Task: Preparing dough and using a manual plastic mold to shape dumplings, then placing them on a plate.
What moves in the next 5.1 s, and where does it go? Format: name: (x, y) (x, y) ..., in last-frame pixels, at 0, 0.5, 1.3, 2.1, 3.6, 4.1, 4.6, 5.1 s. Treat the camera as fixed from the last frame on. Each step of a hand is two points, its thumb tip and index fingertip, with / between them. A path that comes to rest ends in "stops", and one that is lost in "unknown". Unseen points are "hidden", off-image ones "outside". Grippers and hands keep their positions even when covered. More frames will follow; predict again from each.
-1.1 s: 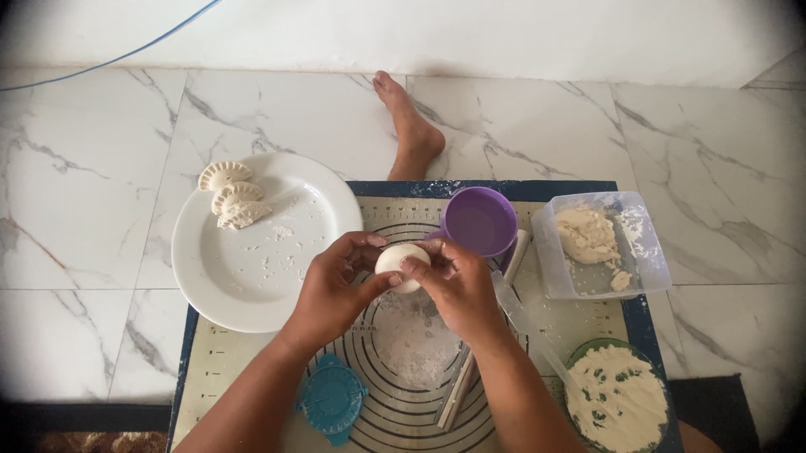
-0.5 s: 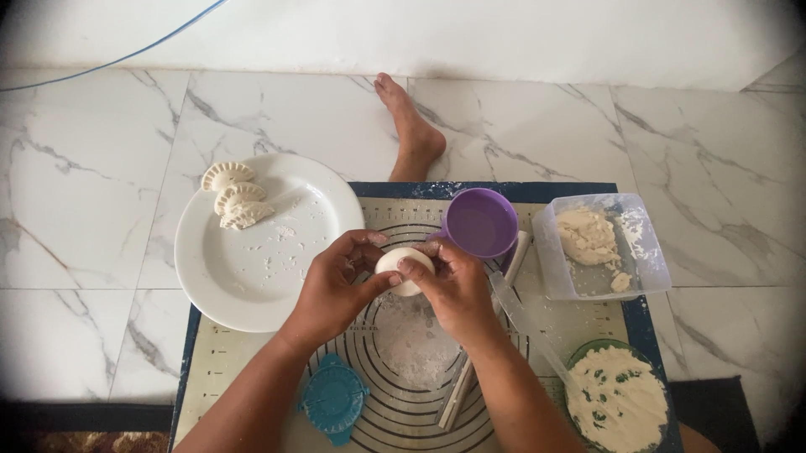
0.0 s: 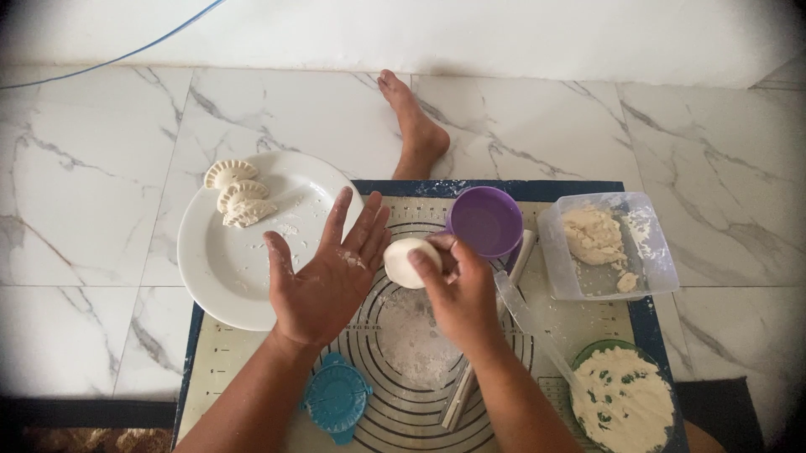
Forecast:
round white dough piece: (411, 263) (392, 273) (399, 272) (410, 264) (410, 273) stops
left hand: (260, 240)/(349, 188) (310, 263)/(349, 202) (335, 280)/(354, 208) (404, 271)/(398, 245) (400, 280)/(394, 249) (411, 288)/(402, 250) (408, 285)/(396, 240) (401, 284)/(390, 240)
right hand: (411, 255)/(418, 246) (376, 283)/(393, 261) (378, 278)/(395, 263) (407, 264)/(416, 247) (406, 263)/(408, 254) (404, 268)/(405, 258) (403, 266)/(405, 254) (413, 258)/(410, 248)

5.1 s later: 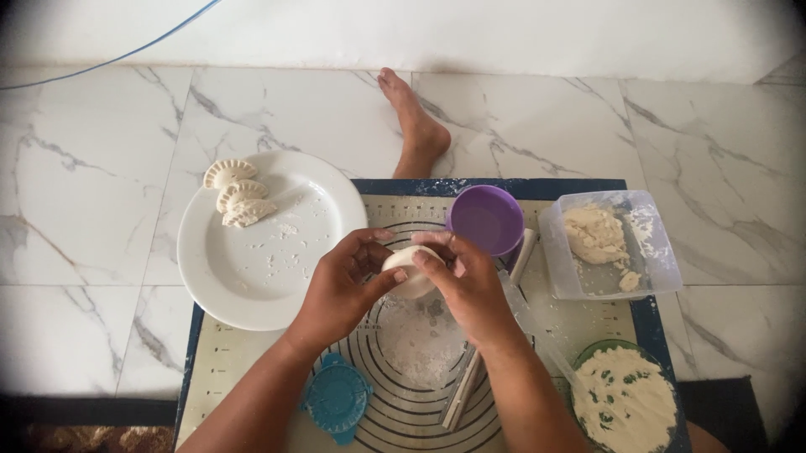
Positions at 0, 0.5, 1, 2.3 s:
right hand: (414, 254)/(410, 244) (414, 253)/(410, 247) (414, 254)/(410, 252) (409, 260)/(406, 263)

